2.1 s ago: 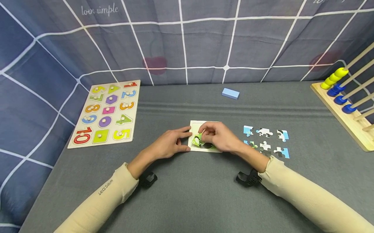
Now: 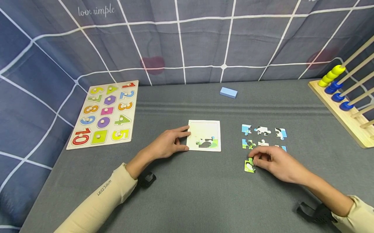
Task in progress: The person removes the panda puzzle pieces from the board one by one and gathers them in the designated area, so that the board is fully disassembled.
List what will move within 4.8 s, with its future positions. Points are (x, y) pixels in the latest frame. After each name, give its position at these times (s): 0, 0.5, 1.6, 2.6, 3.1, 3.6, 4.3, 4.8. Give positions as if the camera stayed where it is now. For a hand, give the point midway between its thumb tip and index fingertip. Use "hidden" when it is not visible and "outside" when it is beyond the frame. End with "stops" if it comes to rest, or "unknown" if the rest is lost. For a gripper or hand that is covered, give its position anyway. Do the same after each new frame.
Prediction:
right hand: (251, 162) (251, 164) (239, 156) (205, 145) stops

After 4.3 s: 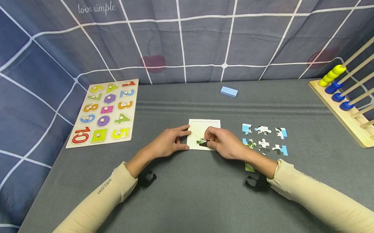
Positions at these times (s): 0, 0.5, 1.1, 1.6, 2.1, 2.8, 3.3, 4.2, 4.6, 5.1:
black and green edge puzzle piece: (203, 142) (203, 141) (207, 141) (228, 148) (259, 162) (266, 166) stops
right hand: (207, 143) (207, 142) (210, 141) (232, 148) (262, 160) (270, 165) (271, 165) (252, 156) (227, 147) (212, 141)

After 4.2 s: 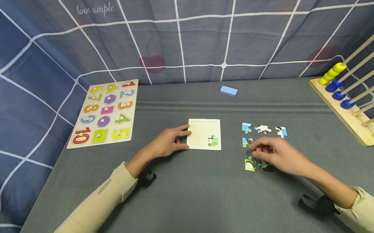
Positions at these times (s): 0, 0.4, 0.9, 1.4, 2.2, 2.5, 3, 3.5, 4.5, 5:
green and blue corner puzzle piece: (213, 141) (213, 141) (213, 141) (212, 141) (213, 142) (213, 141) (213, 142) (224, 143) (281, 162) (286, 169)
right hand: (252, 155) (227, 146) (212, 141) (211, 142) (213, 141) (213, 139) (213, 139) (223, 140) (281, 157) (287, 163)

